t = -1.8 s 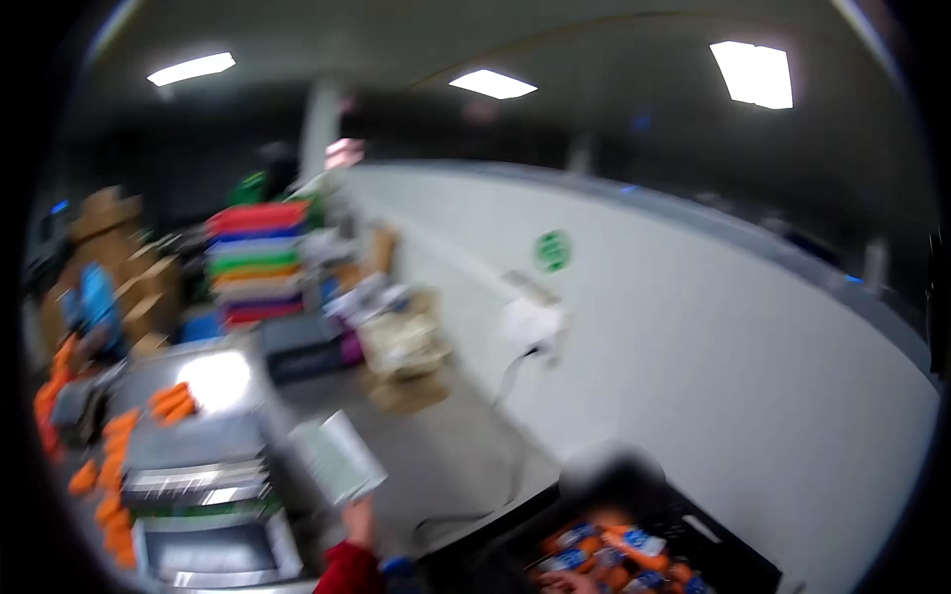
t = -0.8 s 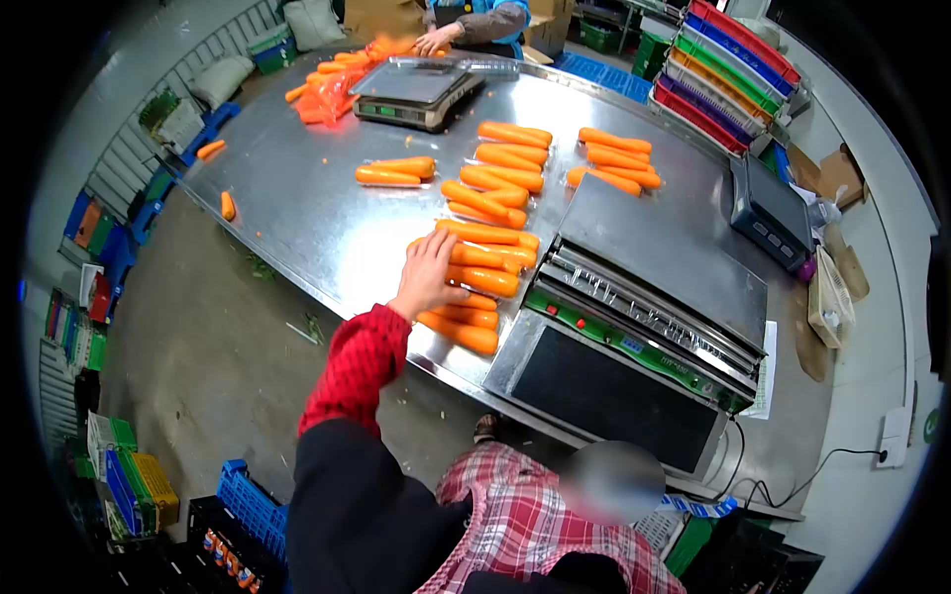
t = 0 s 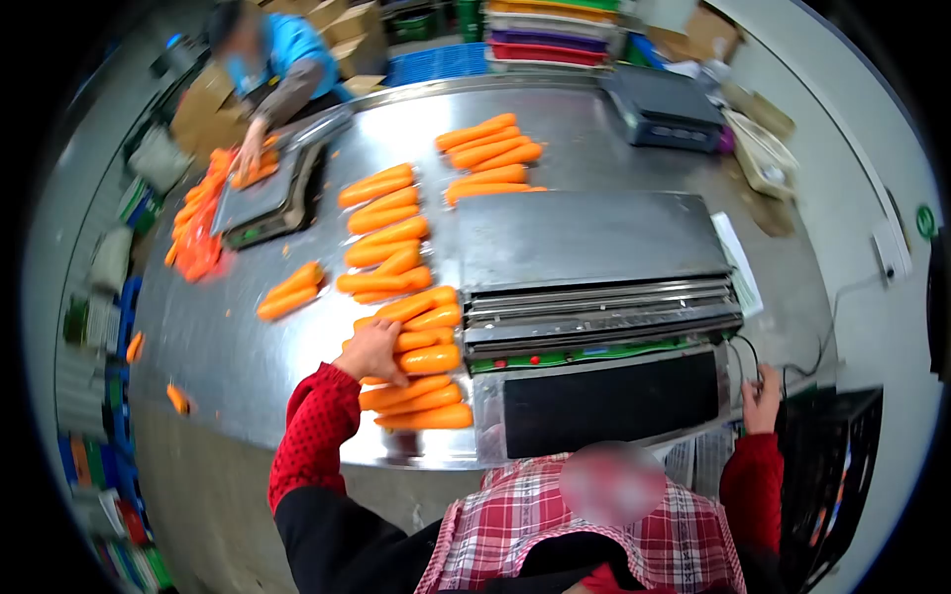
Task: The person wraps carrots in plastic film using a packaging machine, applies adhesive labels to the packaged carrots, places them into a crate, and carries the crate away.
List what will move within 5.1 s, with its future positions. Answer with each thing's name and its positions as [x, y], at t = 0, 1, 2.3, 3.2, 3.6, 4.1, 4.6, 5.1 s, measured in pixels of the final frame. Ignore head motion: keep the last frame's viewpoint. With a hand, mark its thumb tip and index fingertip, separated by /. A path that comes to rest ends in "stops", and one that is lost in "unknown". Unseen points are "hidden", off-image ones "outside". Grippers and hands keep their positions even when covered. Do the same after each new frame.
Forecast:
bunch of carrots: [406, 340] [629, 239] [611, 250] stops
left hand: [403, 380]/[399, 332] [612, 261]/[606, 219] [578, 247]/[573, 237] [529, 314]/[496, 330] [507, 316]/[489, 336] [503, 306]/[483, 324] [523, 310]/[508, 326] [530, 174]/[539, 177]
right hand: [749, 386]/[760, 368] [664, 211]/[670, 184] [651, 230]/[646, 222] [701, 303]/[707, 306] [719, 289]/[721, 304] [678, 248]/[671, 247] [683, 303]/[696, 308] [698, 167]/[689, 177]

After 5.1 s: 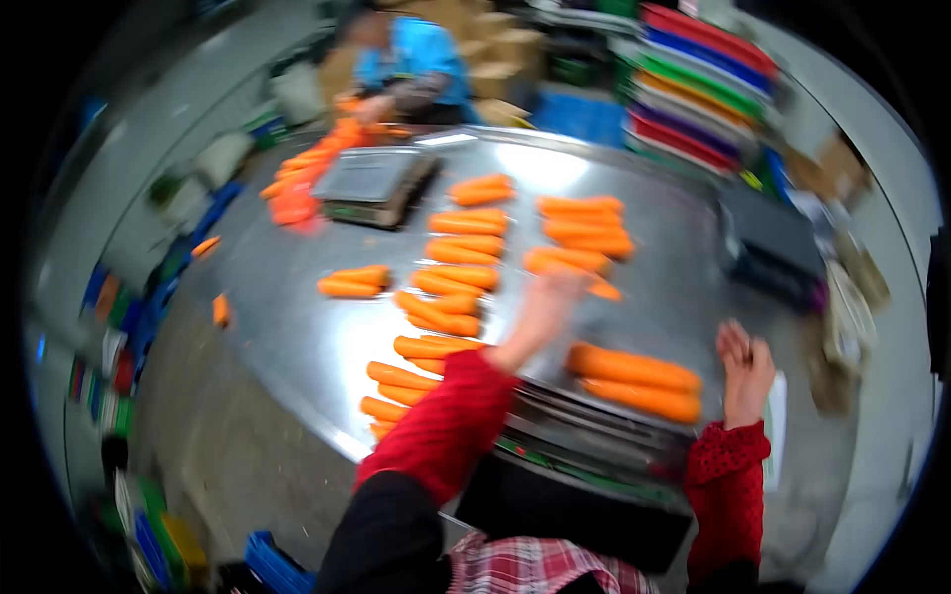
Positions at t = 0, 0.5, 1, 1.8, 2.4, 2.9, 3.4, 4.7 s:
bunch of carrots: [636, 382] [630, 393] [580, 516] [561, 564] outside outside [769, 517] [766, 523]
bunch of three carrots: [386, 414] [386, 414] [386, 414] [386, 414] [386, 414] [386, 414] [410, 433] [397, 431]
left hand: [578, 285]/[588, 290] [572, 341]/[567, 357] [504, 483]/[508, 475] [435, 501]/[435, 516] outside [635, 576]/[627, 571] [413, 464]/[407, 411] [382, 461]/[385, 427]
right hand: [758, 336]/[745, 343] [703, 385]/[692, 378] [661, 513]/[652, 504] [660, 569]/[650, 575] outside [683, 593]/[667, 583] [784, 533]/[780, 542] [738, 551]/[741, 546]

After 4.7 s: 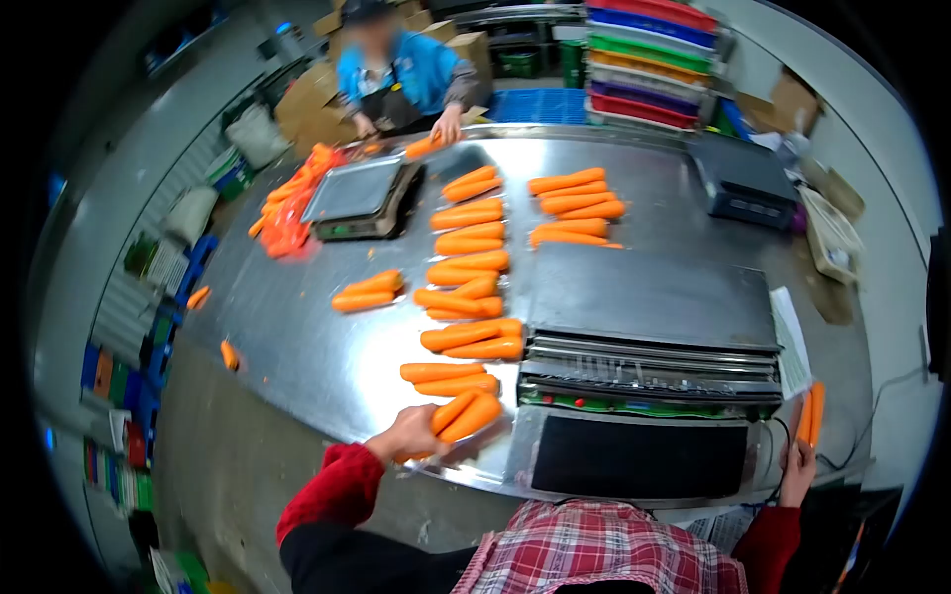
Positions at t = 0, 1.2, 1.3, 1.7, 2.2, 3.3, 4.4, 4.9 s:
bunch of three carrots: [453, 420] [678, 300] [674, 301] [679, 304] [688, 297] [688, 297] [658, 319] [642, 464]
left hand: [449, 451]/[441, 419] [650, 315]/[653, 286] [649, 313]/[650, 288] [649, 307]/[649, 287] [574, 350]/[546, 356] [575, 359]/[568, 377] [597, 286]/[593, 303] [576, 437]/[573, 447]
right hand: [796, 447]/[797, 443] [701, 279]/[697, 271] [694, 280]/[689, 276] [707, 292]/[702, 287] [749, 360]/[758, 373] [742, 350]/[748, 366] [721, 297]/[711, 295] [720, 432]/[709, 436]

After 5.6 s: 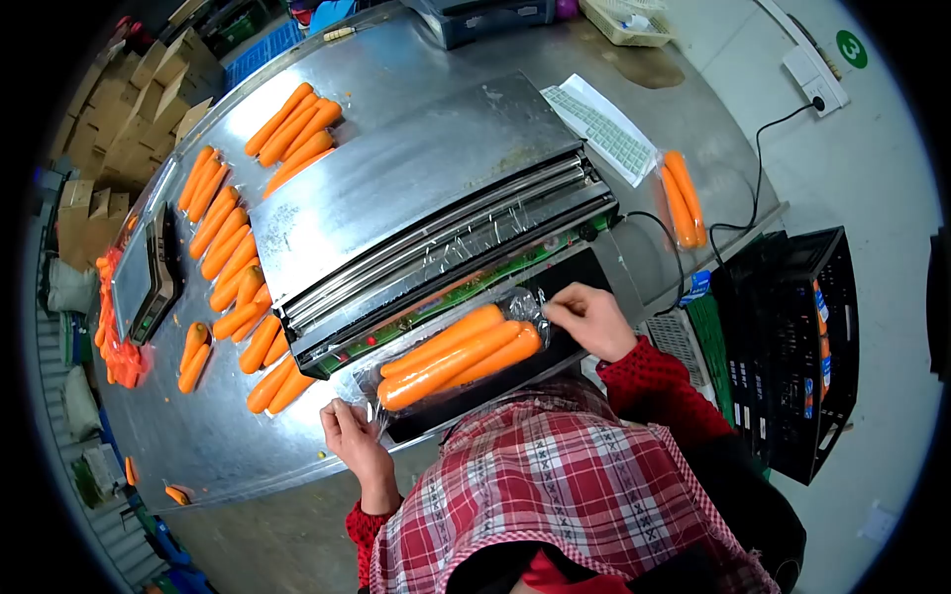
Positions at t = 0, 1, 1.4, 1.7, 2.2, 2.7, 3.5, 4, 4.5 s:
bunch of three carrots: [458, 358] [509, 470] [517, 440] [542, 419] [716, 198] [715, 187] stops
pair of carrots: [279, 386] [279, 386] [279, 386] [279, 386] [279, 386] [289, 384] [272, 405] [378, 200] [383, 201]
left hand: [331, 399]/[344, 411] [489, 451]/[491, 456] [522, 412]/[526, 423] [458, 431]/[512, 430] [375, 323]/[378, 310] [311, 386]/[266, 370] [279, 427]/[256, 410] [386, 236]/[366, 167] [317, 315]/[306, 341]
right hand: [554, 305]/[554, 310] [566, 372]/[566, 374] [580, 439]/[589, 397] [592, 377]/[601, 379] [718, 225]/[718, 221] [729, 182]/[733, 186] [705, 265]/[702, 264] [416, 163]/[413, 121] [518, 210]/[539, 212]

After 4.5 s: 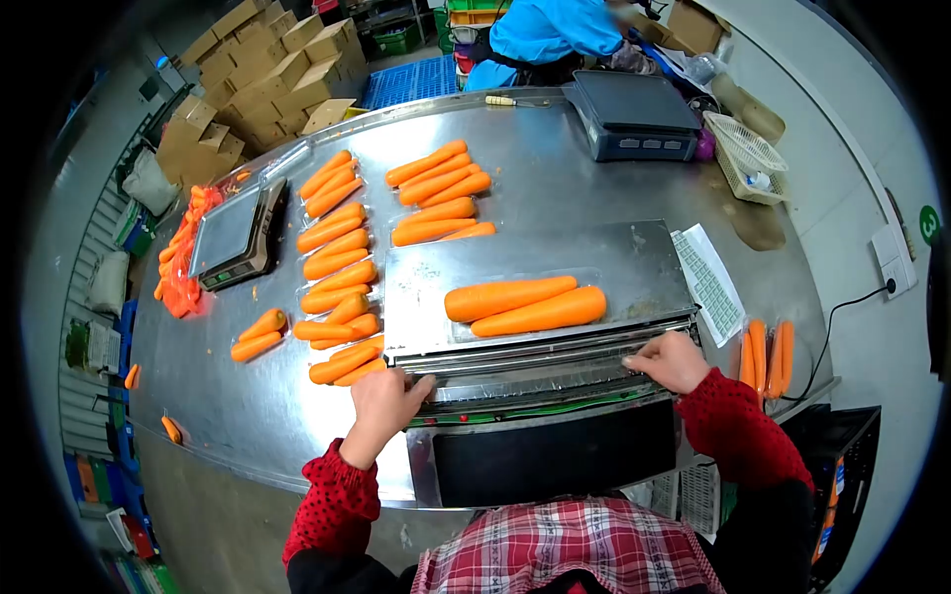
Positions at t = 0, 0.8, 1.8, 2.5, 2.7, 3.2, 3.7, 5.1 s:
pair of carrots: [526, 306] [526, 306] [535, 432] [528, 459] [557, 454] [555, 456] [559, 455] [677, 442]
left hand: [430, 380]/[408, 395] [444, 283]/[448, 272] [440, 457]/[440, 461] [403, 450]/[413, 453] [388, 457]/[393, 458] [434, 481]/[440, 491] [441, 474]/[448, 485] [582, 430]/[581, 435]
right hand: [633, 356]/[646, 361] [589, 271]/[587, 269] [635, 432]/[632, 424] [624, 463]/[625, 468] [657, 437]/[652, 443] [659, 431]/[654, 437] [651, 422]/[643, 434] [731, 446]/[719, 442]

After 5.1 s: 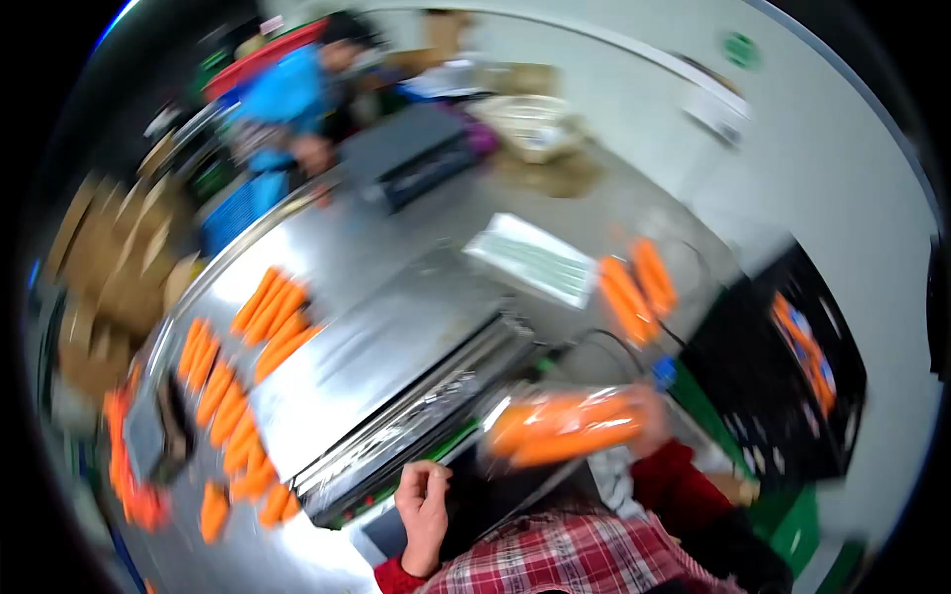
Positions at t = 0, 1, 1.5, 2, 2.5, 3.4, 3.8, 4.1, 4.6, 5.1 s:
pair of carrots: [568, 426] [640, 291] stops
bunch of long carrots: [279, 505] [291, 529] [297, 540] [326, 384] [354, 385] [362, 379] [362, 379] [362, 379] [356, 387] [442, 498]
left hand: [448, 470]/[450, 474] [304, 535]/[291, 526] [311, 547]/[306, 541] [318, 439]/[291, 390] [341, 415]/[324, 382] [292, 435]/[278, 431] [321, 497]/[329, 515] [261, 362]/[276, 370] [293, 414]/[298, 419] [368, 530]/[371, 538]
right hand: [631, 396]/[618, 399] [683, 377]/[697, 367] [683, 366]/[676, 369] [366, 335]/[367, 314] [356, 358]/[364, 337] [459, 348]/[469, 339] [473, 384]/[496, 394] [409, 258]/[409, 270] [396, 322]/[391, 324] [496, 419]/[496, 422]

